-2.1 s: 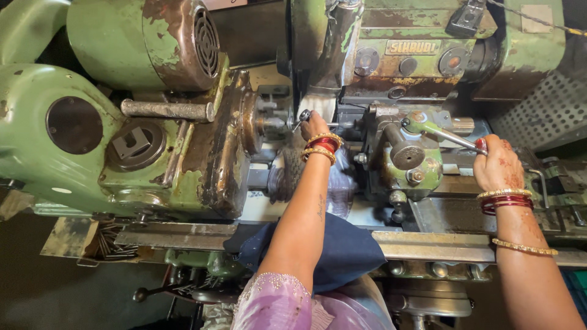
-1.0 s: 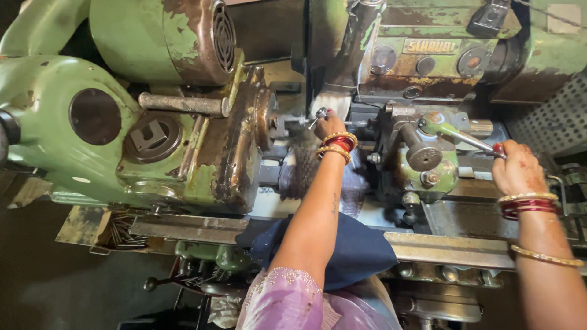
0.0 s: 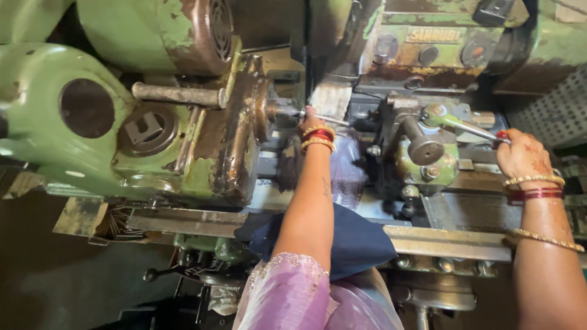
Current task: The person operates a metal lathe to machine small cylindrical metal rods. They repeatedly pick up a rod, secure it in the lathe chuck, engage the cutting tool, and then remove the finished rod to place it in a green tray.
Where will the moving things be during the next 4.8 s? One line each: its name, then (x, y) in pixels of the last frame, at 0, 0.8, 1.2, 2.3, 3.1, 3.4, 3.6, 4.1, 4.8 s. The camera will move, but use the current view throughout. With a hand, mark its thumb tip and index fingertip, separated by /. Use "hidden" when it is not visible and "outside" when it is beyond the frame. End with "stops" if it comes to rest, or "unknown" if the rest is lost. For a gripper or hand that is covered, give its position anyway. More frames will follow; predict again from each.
tailstock lever with black ball knob: (468, 127) (455, 136) stops
small steel clamp ring (lathe dog): (302, 114) (288, 115) stops
small steel clamp ring (lathe dog): hidden hidden hidden hidden outside outside outside (248, 251) (260, 262)
left hand: (304, 100)/(312, 107) (338, 108)/(334, 116) (330, 146)/(311, 128) outside outside outside outside outside outside
right hand: (500, 144)/(503, 135) (570, 231)/(581, 212) (513, 262)/(520, 255) outside outside outside outside (261, 259)/(264, 266) (278, 266)/(280, 270)

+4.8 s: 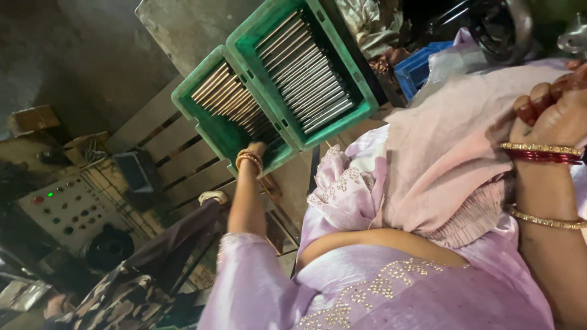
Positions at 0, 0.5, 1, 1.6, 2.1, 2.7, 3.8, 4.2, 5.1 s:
small steel clamp ring (lathe dog): (574, 39) (571, 39) (547, 18) (571, 27) (581, 64) (507, 68) outside outside outside
thin steel rod: hidden hidden (380, 31) (577, 40) outside (518, 68) outside outside outside
left hand: (258, 149)/(258, 150) (277, 128)/(277, 136) (375, 25)/(389, 20) (554, 35)/(578, 2) outside (524, 70)/(506, 57) outside outside outside
right hand: (584, 71)/(569, 75) (580, 66)/(572, 74) (547, 43)/(529, 54) (582, 39)/(557, 48) (550, 58)/(519, 69) outside outside outside outside

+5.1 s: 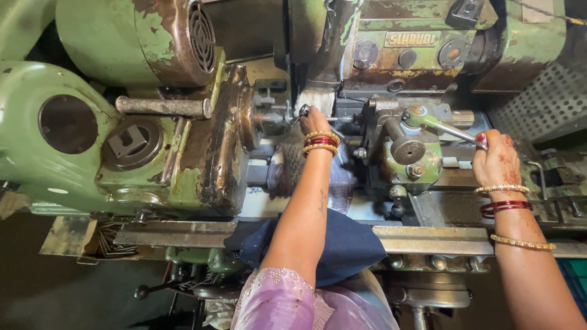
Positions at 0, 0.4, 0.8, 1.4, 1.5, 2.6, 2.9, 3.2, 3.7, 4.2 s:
small steel clamp ring (lathe dog): (288, 118) (288, 118) (288, 118) hidden hidden hidden hidden hidden (123, 268) (194, 318)
small steel clamp ring (lathe dog): (305, 111) (305, 110) (308, 109) (294, 118) (293, 116) (288, 117) (291, 115) (291, 115) hidden hidden
thin steel rod: (328, 119) (328, 119) (328, 119) hidden hidden hidden hidden hidden hidden outside
thin steel rod: (305, 113) (306, 112) (309, 110) (309, 124) (309, 124) (314, 118) (315, 115) (315, 115) hidden hidden
left hand: (310, 108)/(310, 116) (311, 107)/(311, 117) (315, 102)/(316, 110) (299, 105)/(301, 117) (298, 106)/(299, 120) (291, 102)/(303, 110) (325, 113)/(325, 118) (346, 128)/(338, 125) (130, 261)/(131, 266) outside

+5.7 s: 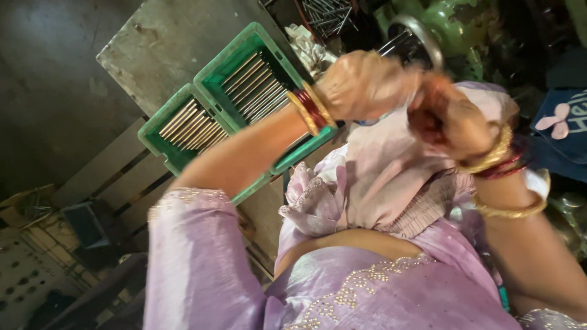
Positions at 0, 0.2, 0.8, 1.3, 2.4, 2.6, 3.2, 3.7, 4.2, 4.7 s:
small steel clamp ring (lathe dog): hidden (405, 76) (446, 73) (451, 73) (438, 68) (439, 56) (437, 40) (480, 76) outside outside
thin steel rod: hidden (402, 80) (292, 136) (293, 148) hidden hidden hidden hidden hidden hidden
thin steel rod: hidden hidden hidden hidden (163, 123) (206, 111) (435, 48) outside outside outside
left hand: (402, 96)/(417, 78) (421, 75)/(406, 70) (285, 135)/(290, 133) (219, 180)/(219, 182) (175, 110)/(170, 111) (314, 71)/(311, 56) (438, 60)/(447, 30) (504, 108)/(521, 98) (520, 166)/(509, 158) outside
right hand: (425, 88)/(417, 97) (444, 71)/(437, 74) (465, 87)/(461, 93) (470, 89)/(460, 96) (453, 82)/(448, 91) (451, 72)/(441, 82) (448, 53)/(437, 66) (483, 84)/(470, 93) (450, 120)/(423, 133) outside

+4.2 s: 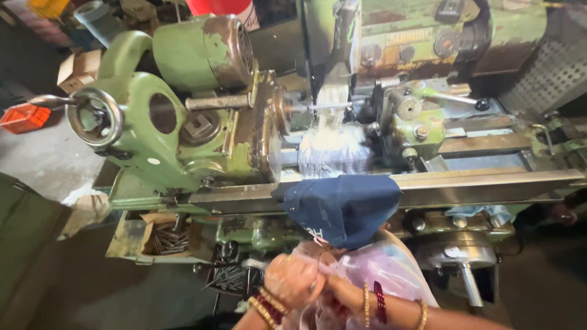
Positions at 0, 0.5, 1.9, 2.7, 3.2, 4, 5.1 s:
small steel clamp ring (lathe dog): (297, 165) (328, 81) (329, 97) (330, 96) (320, 98) (321, 106) (319, 104)
thin steel rod: (299, 144) (330, 84) (330, 100) (331, 98) (340, 103) (334, 110) (341, 108)
left hand: (322, 273)/(309, 279) (339, 76)/(341, 91) (332, 96)/(334, 107) (335, 94)/(338, 102) (321, 91)/(321, 100) (327, 103)/(332, 114) (321, 104)/(331, 114)
right hand: (321, 268)/(321, 292) (500, 86)/(500, 81) (489, 111)/(487, 106) (488, 109)/(487, 104) (483, 120)/(486, 114) (492, 105)/(492, 99) (493, 102)/(493, 97)

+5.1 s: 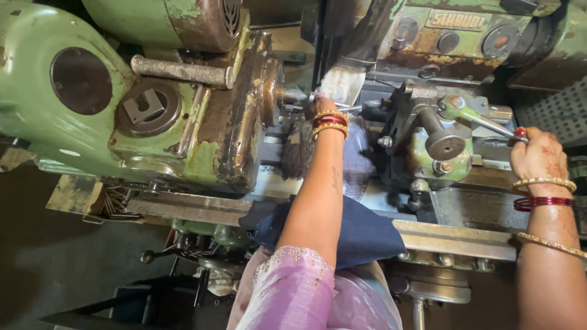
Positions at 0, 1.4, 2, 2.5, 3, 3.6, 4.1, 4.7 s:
small steel clamp ring (lathe dog): hidden hidden (169, 189) (174, 320) (203, 292) (235, 262) (244, 263) (232, 270)
left hand: (315, 90)/(325, 103) (361, 121)/(351, 122) (177, 195)/(174, 189) (179, 322)/(163, 318) outside outside outside outside
right hand: (519, 141)/(520, 133) (539, 270)/(569, 247) (421, 271)/(424, 256) (195, 291)/(193, 297) (207, 325)/outside (251, 261)/(254, 265) (262, 263)/(266, 265) (249, 265)/(250, 268)

